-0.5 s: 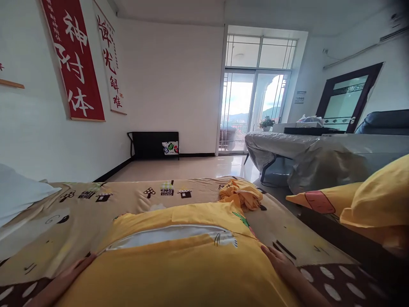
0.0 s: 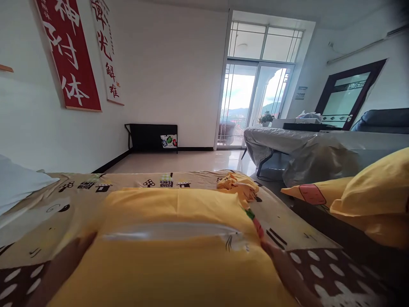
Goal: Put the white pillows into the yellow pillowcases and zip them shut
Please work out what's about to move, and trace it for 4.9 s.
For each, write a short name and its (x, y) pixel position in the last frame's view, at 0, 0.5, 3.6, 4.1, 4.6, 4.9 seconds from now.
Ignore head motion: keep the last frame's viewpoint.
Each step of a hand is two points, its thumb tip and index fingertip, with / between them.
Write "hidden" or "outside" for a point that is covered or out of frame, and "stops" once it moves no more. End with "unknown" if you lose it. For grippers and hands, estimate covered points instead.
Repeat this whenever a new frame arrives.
yellow zippered pillowcase: (176, 252) (185, 247) (181, 239) (180, 240) (175, 239) (177, 239)
white pillow: (173, 231) (180, 224) hidden hidden (156, 243) (158, 243)
right hand: (261, 244)/(257, 246) (229, 198)/(227, 197) (238, 210)/(231, 199) (243, 211)/(234, 203) (238, 211)/(231, 199) (241, 210)/(231, 199)

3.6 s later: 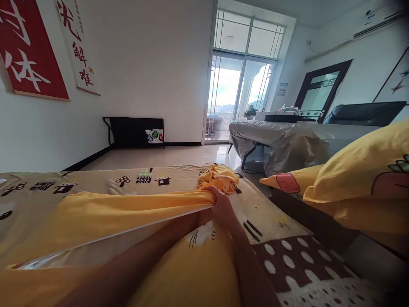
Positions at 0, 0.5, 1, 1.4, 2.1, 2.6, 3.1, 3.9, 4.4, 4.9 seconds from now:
yellow zippered pillowcase: (137, 243) (138, 244) (132, 243) (133, 243) (131, 245) (131, 244) (130, 244) (128, 244) (130, 244) (131, 245)
right hand: (209, 204)/(202, 192) (214, 204)/(206, 196) (210, 204)/(204, 191) (212, 204)/(202, 192) (208, 206)/(203, 206) (213, 207)/(207, 203) (212, 207)/(203, 202) (213, 207)/(206, 206) (209, 207)/(203, 203) (206, 204)/(202, 202)

